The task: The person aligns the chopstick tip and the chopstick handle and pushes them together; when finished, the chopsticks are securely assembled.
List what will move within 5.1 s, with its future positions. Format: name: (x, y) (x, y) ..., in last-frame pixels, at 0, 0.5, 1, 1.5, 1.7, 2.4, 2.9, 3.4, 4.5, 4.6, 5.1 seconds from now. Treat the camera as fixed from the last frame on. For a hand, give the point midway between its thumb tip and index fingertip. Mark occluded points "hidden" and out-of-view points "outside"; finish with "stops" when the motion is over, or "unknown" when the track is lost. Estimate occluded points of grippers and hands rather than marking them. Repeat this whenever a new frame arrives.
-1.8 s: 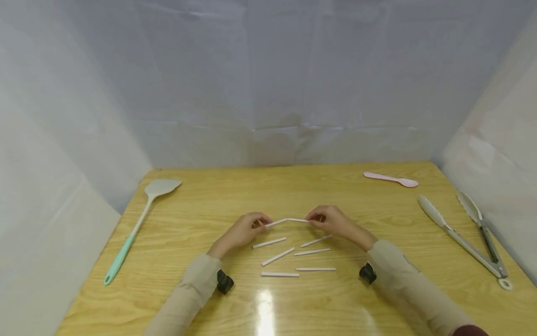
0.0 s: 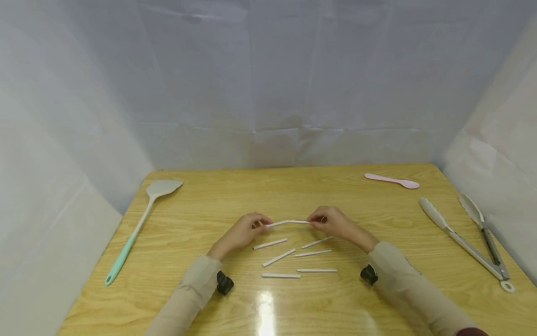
pale pink chopstick handle: (272, 225) (272, 226) (274, 224) (276, 223) (276, 222) (277, 222) (277, 223) (276, 222) (271, 212) (270, 210) (268, 204)
pale pink chopstick tip: (305, 222) (305, 222) (306, 221) (307, 221) (307, 220) (308, 220) (308, 221) (307, 219) (304, 210) (303, 208) (300, 203)
left hand: (263, 224) (265, 224) (268, 223) (272, 222) (272, 222) (273, 221) (272, 222) (272, 220) (258, 210) (258, 208) (256, 203)
right hand: (301, 221) (301, 221) (299, 220) (297, 220) (297, 220) (298, 220) (296, 221) (301, 218) (304, 209) (303, 207) (299, 202)

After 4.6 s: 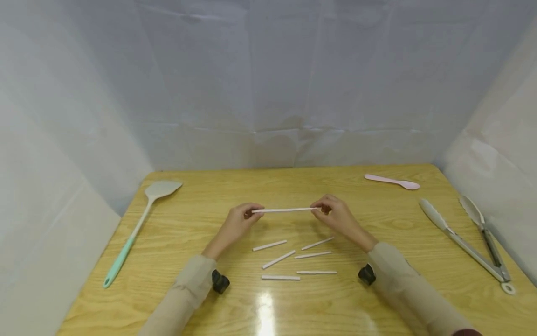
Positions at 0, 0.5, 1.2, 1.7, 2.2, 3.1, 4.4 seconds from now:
left hand: (257, 209) (255, 205) (256, 208) (255, 209) (254, 208) (252, 208) (262, 239)
right hand: (303, 208) (299, 203) (298, 208) (297, 208) (297, 207) (300, 205) (306, 235)

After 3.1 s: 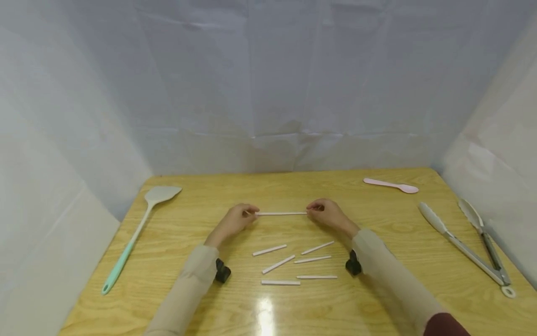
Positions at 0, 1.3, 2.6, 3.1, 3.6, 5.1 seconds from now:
pale pink chopstick tip: (318, 247) (318, 247) (318, 248) (318, 246) (314, 240) (308, 239)
left hand: (252, 212) (262, 243) (263, 249) (265, 246) (267, 242) (268, 242)
right hand: (299, 209) (306, 239) (308, 247) (308, 245) (303, 239) (300, 238)

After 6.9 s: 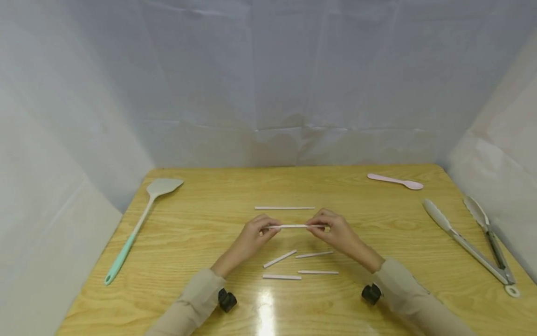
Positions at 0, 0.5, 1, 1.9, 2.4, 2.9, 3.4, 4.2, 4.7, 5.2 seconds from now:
pale pink chopstick handle: (277, 227) (278, 226) (276, 226) (274, 226) (272, 222) (270, 218) stops
pale pink chopstick tip: (310, 226) (310, 226) (308, 225) (307, 225) (306, 221) (304, 216) (303, 215) stops
left hand: (274, 226) (273, 225) (273, 225) (268, 224) (264, 221) (262, 217) (261, 216) stops
right hand: (299, 226) (297, 225) (296, 225) (297, 224) (302, 220) (303, 216) (302, 214) stops

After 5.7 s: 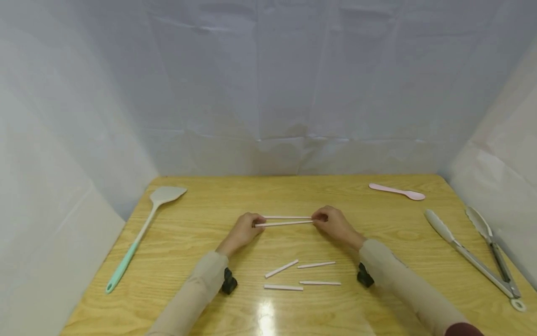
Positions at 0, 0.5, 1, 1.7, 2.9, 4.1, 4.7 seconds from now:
pale pink chopstick handle: (281, 269) (281, 269) (281, 269) (281, 269) (282, 267) (283, 251) (283, 251)
pale pink chopstick tip: (316, 265) (316, 265) (316, 265) (316, 265) (316, 265) (315, 246) (315, 245)
left hand: (259, 223) (259, 221) (261, 233) (274, 257) (274, 264) (276, 250) (275, 250)
right hand: (304, 219) (308, 219) (306, 234) (306, 255) (306, 262) (304, 244) (305, 244)

